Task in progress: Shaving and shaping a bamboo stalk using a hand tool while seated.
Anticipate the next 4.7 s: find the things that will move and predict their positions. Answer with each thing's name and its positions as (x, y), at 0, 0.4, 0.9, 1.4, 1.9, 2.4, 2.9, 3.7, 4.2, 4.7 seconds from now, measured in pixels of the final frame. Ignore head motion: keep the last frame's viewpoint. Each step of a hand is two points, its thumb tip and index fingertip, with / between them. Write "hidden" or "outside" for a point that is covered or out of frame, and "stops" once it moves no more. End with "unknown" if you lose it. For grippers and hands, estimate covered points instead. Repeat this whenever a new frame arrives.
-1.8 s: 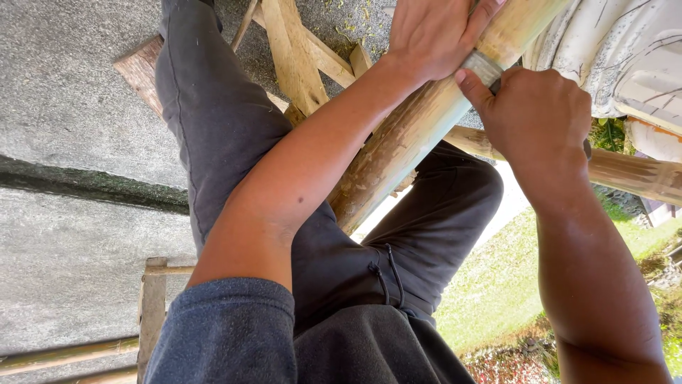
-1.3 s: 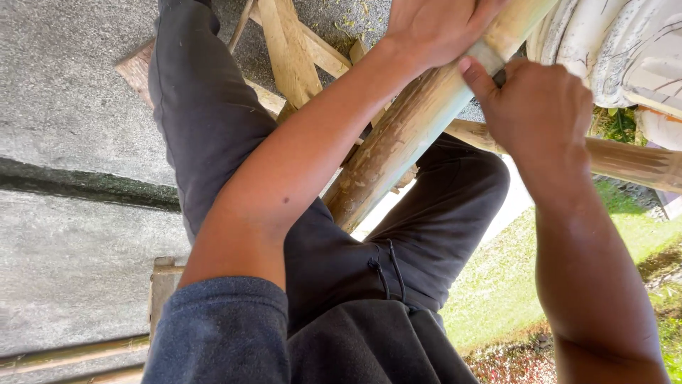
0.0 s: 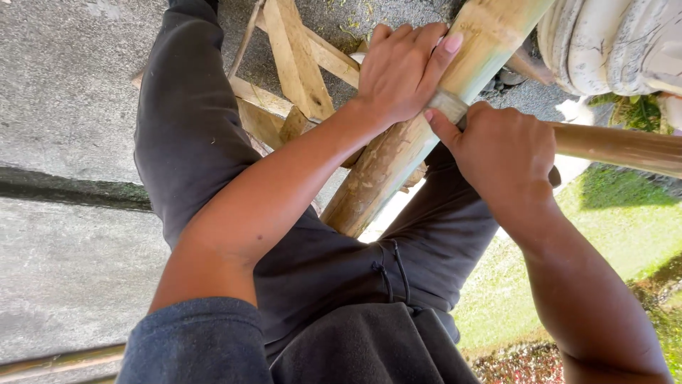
thick bamboo stalk section: (442, 105) (438, 98) (444, 89) (443, 85) (448, 82) (449, 102) (452, 95) (449, 101) (452, 101) (445, 123)
long knife with dark handle: (449, 106) (469, 69) (473, 64) (482, 47) (488, 48) (466, 87) (480, 72) (475, 84) (486, 69) (459, 119)
left hand: (456, 37)/(444, 29) outside/(454, 22) outside/(465, 5) outside outside (473, 17)/(455, 0) (486, 1)/outside (490, 4)/outside outside (477, 51)/(459, 13)
right hand: (432, 118)/(484, 142) (447, 89)/(502, 114) (452, 88)/(504, 116) (458, 69)/(514, 97) (461, 65)/(518, 91) (447, 106)/(498, 129) (457, 91)/(509, 121) (457, 95)/(509, 117) (462, 83)/(517, 108) (445, 131)/(491, 154)

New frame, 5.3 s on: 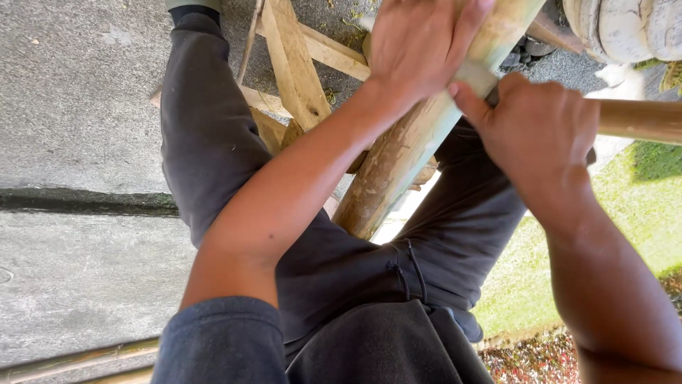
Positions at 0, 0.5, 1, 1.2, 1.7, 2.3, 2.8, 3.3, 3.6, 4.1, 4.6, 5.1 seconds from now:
thick bamboo stalk section: (439, 105) (440, 90) (436, 105) (434, 112) (432, 110) (438, 109) (442, 99) (433, 104) (442, 98) (441, 101) (471, 94) (510, 43)
long knife with dark handle: (475, 79) (484, 46) (484, 49) (444, 103) (450, 102) (457, 94) (469, 65) (459, 79) (470, 59) (476, 65) (589, 1) (602, 13)
left hand: (481, 13)/outside outside/(455, 11) unknown
right hand: (453, 101)/(509, 123) (456, 72)/(519, 92) (454, 71)/(520, 94) (433, 121)/(490, 142) (437, 117)/(494, 139) (439, 110)/(501, 132) (444, 91)/(509, 112) (443, 92)/(504, 109) (447, 82)/(514, 105) (450, 87)/(518, 106) (574, 23)/(564, 85) (556, 34)/(541, 68)

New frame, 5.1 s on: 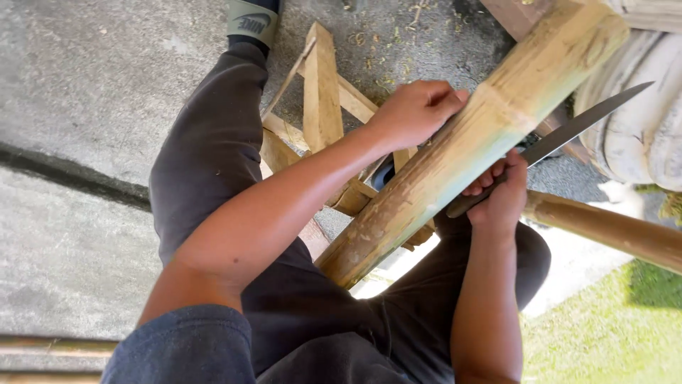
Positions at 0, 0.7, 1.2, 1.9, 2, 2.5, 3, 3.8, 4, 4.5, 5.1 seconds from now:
thick bamboo stalk section: (474, 144) (483, 145) (469, 148) (440, 144) (443, 143) (449, 141) (447, 142) (441, 155) (442, 158) (440, 162) (443, 165)
long knife with dark handle: (554, 141) (568, 123) (575, 140) (437, 169) (430, 173) (424, 174) (415, 185) (421, 181) (417, 194) (417, 201) (431, 190)
left hand: (461, 85)/(448, 109) (453, 136)/(450, 137) (449, 108)/(447, 110) (439, 123)/(430, 120) (434, 133)/(428, 126) (433, 123)/(427, 123) (422, 132)/(425, 109) (429, 130)/(429, 107) (423, 144)/(428, 119) (421, 154)/(423, 127) (438, 139)/(438, 116)
right hand: (517, 147)/(502, 171) (533, 135)/(509, 128) (540, 150)/(514, 173) (429, 188)/(466, 204) (421, 187)/(458, 203) (412, 184)/(455, 207) (402, 194)/(443, 222) (409, 192)/(449, 215) (404, 202)/(443, 228) (405, 210)/(444, 236) (417, 201)/(459, 225)

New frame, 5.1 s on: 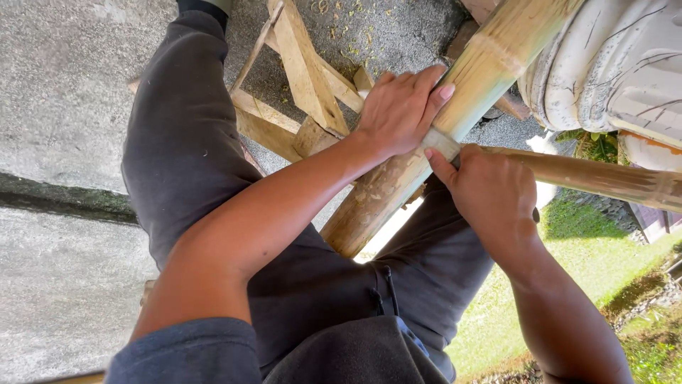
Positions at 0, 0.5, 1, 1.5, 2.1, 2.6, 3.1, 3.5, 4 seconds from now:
thick bamboo stalk section: (450, 117) (452, 110) (455, 107) (458, 103) (484, 102) (457, 111) (466, 99) (481, 85) (496, 77)
long knife with dark handle: (440, 144) (440, 139) (444, 136) (505, 113) (577, 86) (568, 60) (560, 28) (554, 25) (549, 27)
left hand: (447, 88)/(438, 66) (446, 83)/(436, 61) (451, 80)/(438, 57) (462, 48)/(444, 15) (482, 88)/(450, 68) (470, 107)/(450, 103) (502, 111)/(451, 80) (527, 113)/(472, 59) (546, 100)/(483, 61)
right hand: (428, 158)/(471, 176) (432, 149)/(472, 167) (434, 147)/(477, 165) (445, 122)/(486, 141) (532, 104)/(508, 116) (537, 82)/(504, 91) (533, 81)/(489, 64) (515, 75)/(485, 64) (531, 48)/(496, 57)

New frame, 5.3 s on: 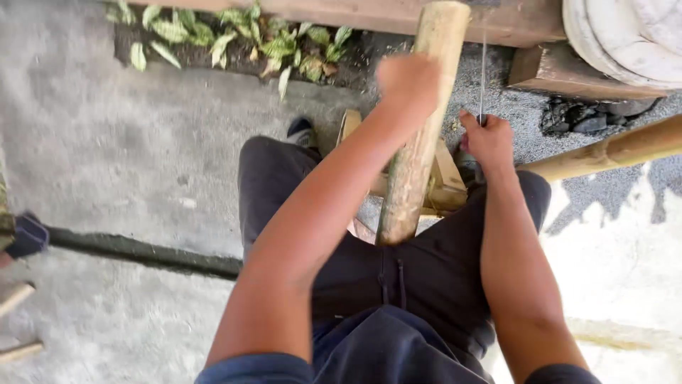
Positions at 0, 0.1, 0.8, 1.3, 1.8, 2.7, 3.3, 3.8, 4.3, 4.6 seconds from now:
thick bamboo stalk section: (420, 126) (417, 120) (414, 119) (427, 124) (432, 110) (425, 115) (428, 116) (426, 117) (432, 114) (427, 122)
long knife with dark handle: (483, 91) (477, 85) (447, 99) (424, 110) (433, 148) (430, 165) (432, 163) (435, 166) (434, 165) (432, 153)
left hand: (421, 88)/(416, 83) (421, 113)/(399, 114) (419, 149)/(382, 107) (398, 153)/(397, 138) (424, 128)/(429, 114) (416, 132)/(403, 113) (422, 126)/(410, 107) (416, 132)/(404, 113) (424, 124)/(411, 109) (423, 114)/(407, 97)

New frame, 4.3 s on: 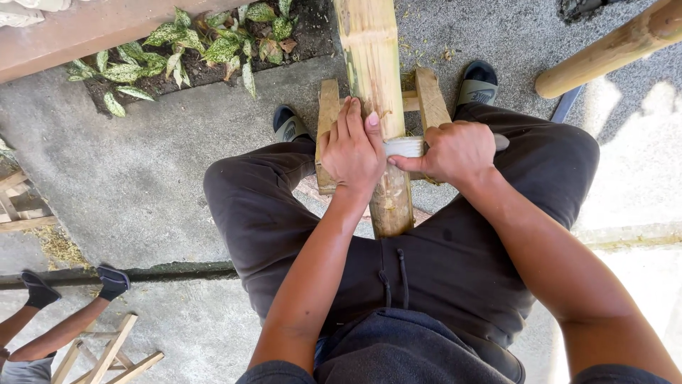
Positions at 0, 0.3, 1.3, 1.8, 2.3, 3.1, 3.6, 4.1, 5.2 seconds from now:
thick bamboo stalk section: (377, 96) (378, 104) (383, 97) (382, 98) (382, 94) (385, 101) (387, 106) stops
long knife with dark handle: (404, 147) (398, 135) (404, 127) (407, 140) (410, 142) (406, 120) (407, 130) (413, 146) (416, 147)
left hand: (370, 114)/(353, 96) (367, 99)/(346, 82) (376, 86)/(350, 69) (377, 97)/(349, 80) (383, 108)/(353, 90) (380, 78)/(352, 66) (380, 89)/(351, 73) (392, 110)/(356, 86) (392, 114)/(350, 85)
right hand: (392, 165)/(438, 151) (385, 152)/(436, 143) (392, 143)/(440, 141) (395, 156)/(443, 151) (399, 161)/(445, 148) (394, 137)/(446, 134) (396, 146)/(441, 137) (404, 163)/(448, 156) (405, 166)/(450, 157)

